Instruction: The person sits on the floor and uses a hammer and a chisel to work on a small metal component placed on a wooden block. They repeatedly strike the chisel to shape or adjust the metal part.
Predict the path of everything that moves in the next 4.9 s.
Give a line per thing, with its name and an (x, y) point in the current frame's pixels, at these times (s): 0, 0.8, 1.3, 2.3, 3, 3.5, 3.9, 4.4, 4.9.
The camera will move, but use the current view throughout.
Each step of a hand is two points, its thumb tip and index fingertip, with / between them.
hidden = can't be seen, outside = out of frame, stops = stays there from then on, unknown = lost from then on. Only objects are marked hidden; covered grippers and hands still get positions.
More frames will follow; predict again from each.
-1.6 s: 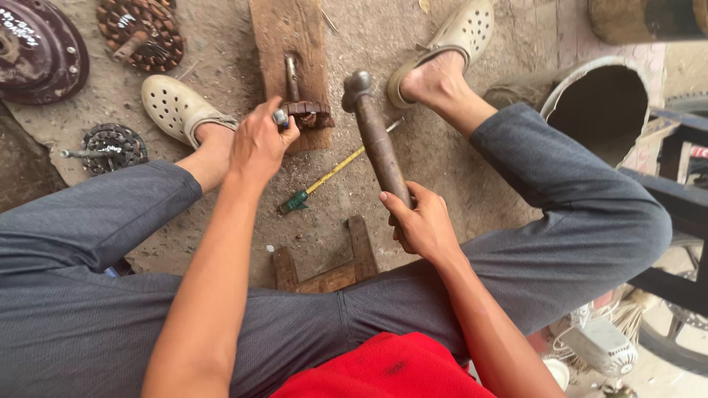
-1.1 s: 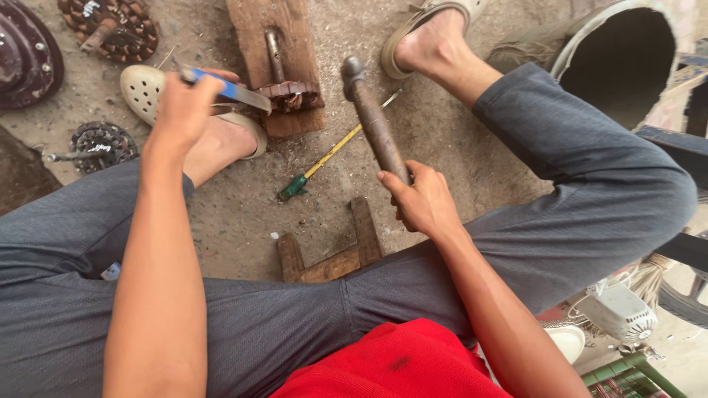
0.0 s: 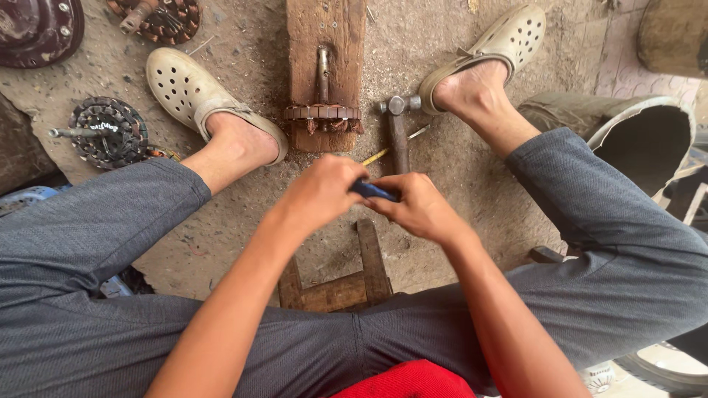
ball-peen hammer with wooden handle: (399, 144) (399, 144) (399, 144) (414, 155) (395, 198) (368, 198) (411, 193) (429, 148) (417, 185)
flat chisel with blue grip: (367, 189) (326, 140) (325, 139) (323, 137) (335, 121) (318, 105) (305, 92) (244, 92) (371, 196)
small copper-wound stator with shaft: (323, 114) (325, 112) (320, 102) (337, 120) (339, 107) (345, 116) (331, 117) stops
left hand: (357, 194)/(362, 187) (284, 147)/(289, 97) (325, 136)/(324, 103) (331, 147)/(331, 105) (340, 144)/(335, 103) (330, 132)/(338, 94) (329, 104)/(327, 92) (263, 98)/(260, 110) (370, 205)/(359, 192)
right hand: (375, 196)/(372, 191) (324, 147)/(339, 152) (300, 143)/(314, 97) (412, 194)/(420, 190) (403, 246)/(416, 219) (389, 242)/(409, 217) (414, 232)/(427, 228) (428, 173)/(446, 168) (383, 208)/(380, 201)

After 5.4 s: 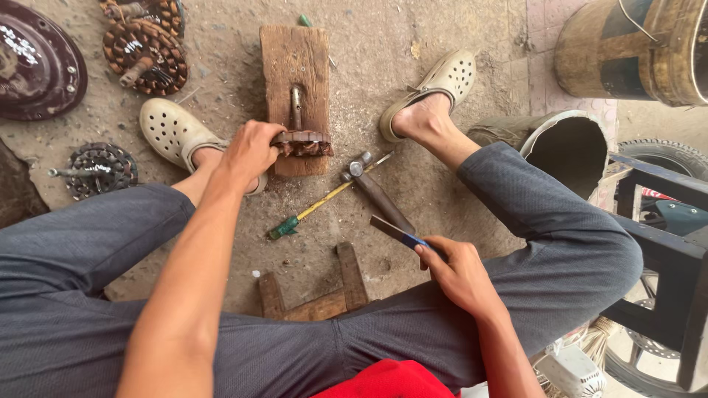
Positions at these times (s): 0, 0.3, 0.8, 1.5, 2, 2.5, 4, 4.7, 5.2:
flat chisel with blue grip: (405, 238) (406, 223) (379, 193) (367, 193) (359, 189) (336, 176) (325, 171) (324, 156) (323, 169)
small copper-wound stator with shaft: (300, 142) (312, 142) (307, 139) (309, 140) (315, 140) (318, 144) stops
left hand: (276, 146)/(287, 131) (296, 130)/(299, 129) (296, 143)/(305, 129) (296, 141)/(308, 124) (310, 155)/(307, 133) (308, 158)/(313, 132) (308, 153)/(317, 132) stops
right hand: (418, 244)/(422, 255) (416, 229)/(416, 229) (391, 209)/(383, 208) (376, 199)/(371, 202) (370, 199)/(364, 199) (343, 186)/(340, 186) (336, 193)/(329, 173) (340, 168)/(337, 159) (341, 188)/(331, 171)

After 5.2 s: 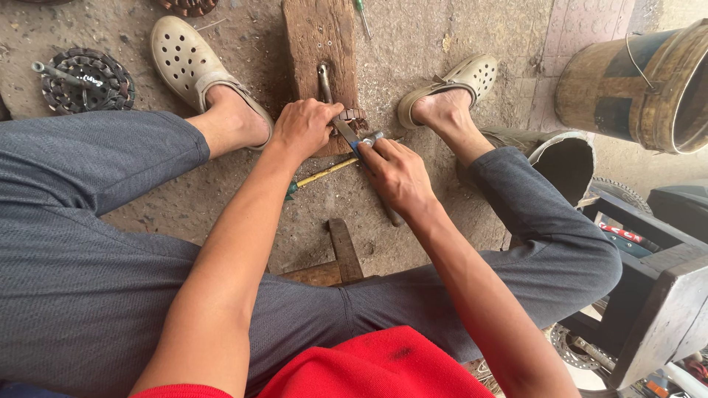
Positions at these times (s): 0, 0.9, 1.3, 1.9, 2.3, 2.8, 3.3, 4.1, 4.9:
ball-peen hammer with wooden handle: (382, 190) (382, 190) (382, 190) (382, 190) (382, 190) (382, 190) (393, 162) (461, 158) (413, 176)
flat chisel with blue grip: (352, 139) hidden hidden hidden hidden (342, 113) (345, 121) (359, 115) (362, 119)
small copper-wound stator with shaft: (341, 118) (341, 121) (333, 110) (335, 111) (333, 109) (347, 125) (358, 114) (351, 118) (347, 120)
left hand: (326, 121)/(342, 106) (322, 134)/(336, 117) (338, 117)/(334, 123) (349, 122)/(331, 123) (341, 117)/(333, 127) (349, 127)/(333, 125) (343, 119)/(357, 108) (352, 134)/(340, 129) (347, 131)/(350, 123)
right hand: (366, 162)/(361, 143) (363, 94)/(374, 123) (365, 111)/(368, 132) (370, 104)/(369, 123) (352, 97)/(357, 97) (399, 133)/(397, 127) (376, 179)/(394, 178) (438, 222)/(442, 205) (422, 223)/(432, 220)

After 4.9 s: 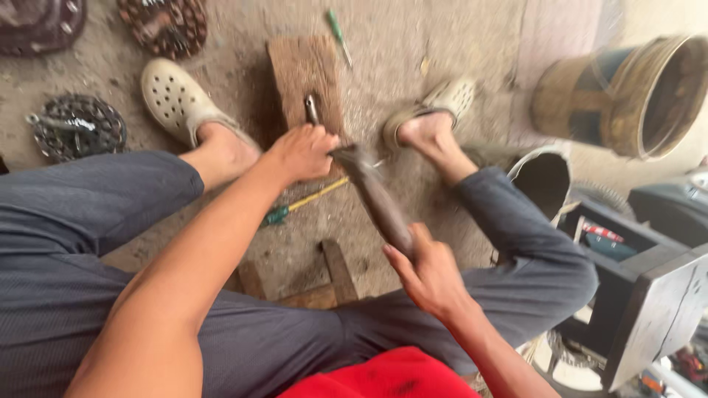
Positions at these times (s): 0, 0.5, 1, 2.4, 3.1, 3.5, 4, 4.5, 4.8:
ball-peen hammer with wooden handle: (383, 210) (451, 199) (388, 206) (395, 224) (480, 260) (472, 252) (470, 241) stops
flat chisel with blue grip: (340, 141) (342, 144) (333, 162) (325, 153) (322, 133) (312, 111) (309, 115) (309, 105) (318, 131)
left hand: (327, 153)/(330, 145) (328, 156)/(329, 142) (321, 148)/(323, 145) (317, 156)/(325, 143) (328, 149)/(317, 125) (316, 131)/(297, 121) (322, 123)/(316, 119) (322, 114)/(312, 111) (330, 127)/(317, 126)
right hand: (398, 249)/(408, 244) (412, 240)/(412, 230) (403, 246)/(416, 243) (380, 258)/(397, 250) (469, 283)/(452, 285) (460, 272)/(448, 279) (457, 262)/(449, 272) (455, 263)/(444, 271) (455, 263)/(443, 270)

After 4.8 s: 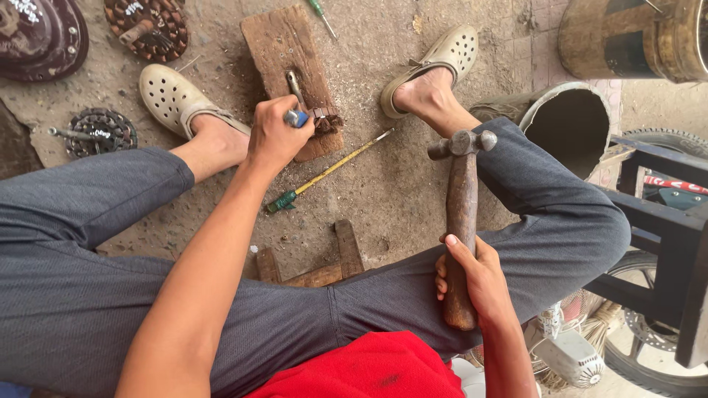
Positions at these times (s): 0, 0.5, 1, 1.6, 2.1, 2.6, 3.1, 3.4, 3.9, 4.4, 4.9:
ball-peen hammer with wooden handle: (461, 216) (439, 208) (394, 167) (405, 164) (362, 176) (463, 174) (446, 176) (453, 174) (415, 182) (387, 193) (344, 178)
flat chisel with blue grip: (297, 118) (307, 128) (323, 111) (314, 108) (302, 118) (245, 90) (276, 94) (284, 104) (289, 120) (307, 128) (313, 124)
small copper-wound stator with shaft: (319, 123) (318, 119) (316, 104) (308, 100) (304, 120) (307, 116) (307, 116) (307, 116) (307, 116) (304, 119) (303, 125)
left hand: (308, 113)/(294, 114) (315, 122)/(311, 101) (321, 130)/(312, 104) (315, 125)/(311, 105) (314, 124)/(310, 109) (272, 88)/(274, 93) (296, 100)/(297, 102) (298, 112)/(298, 108) (304, 121)/(291, 81) (313, 134)/(298, 93) (313, 128)/(299, 88)
right hand: (448, 237)/(442, 246) (432, 244)/(434, 245) (377, 214)/(386, 208) (369, 208)/(382, 203) (370, 206)/(386, 211) (459, 200)/(443, 206) (447, 194)/(434, 204) (451, 188)/(438, 200) (410, 213)/(414, 219) (369, 225)/(383, 195) (344, 216)/(364, 197)

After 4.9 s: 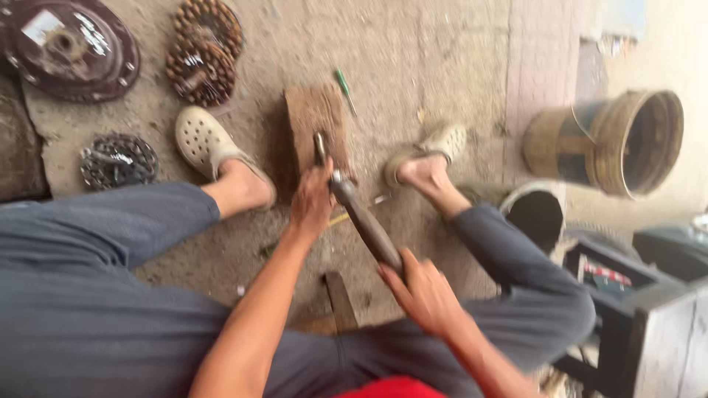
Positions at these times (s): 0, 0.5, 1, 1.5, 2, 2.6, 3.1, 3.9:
ball-peen hammer with wooden handle: (370, 229) (408, 211) (369, 226) (374, 233) stops
flat chisel with blue grip: (335, 177) (289, 142) (341, 229) (390, 210) (367, 192) (349, 184) (362, 205) (359, 184)
left hand: (333, 180)/(330, 145) (303, 140)/(308, 148) (333, 231)/(325, 228) (318, 179)/(313, 162) (328, 183)/(323, 173) (328, 181)/(325, 173) stops
right hand: (380, 263)/(395, 249) (404, 231)/(407, 237) (377, 219)/(371, 206) (390, 216)/(388, 206) (366, 196)/(367, 188) (349, 185)/(360, 192) (373, 207)/(370, 207) (362, 189)/(359, 186)

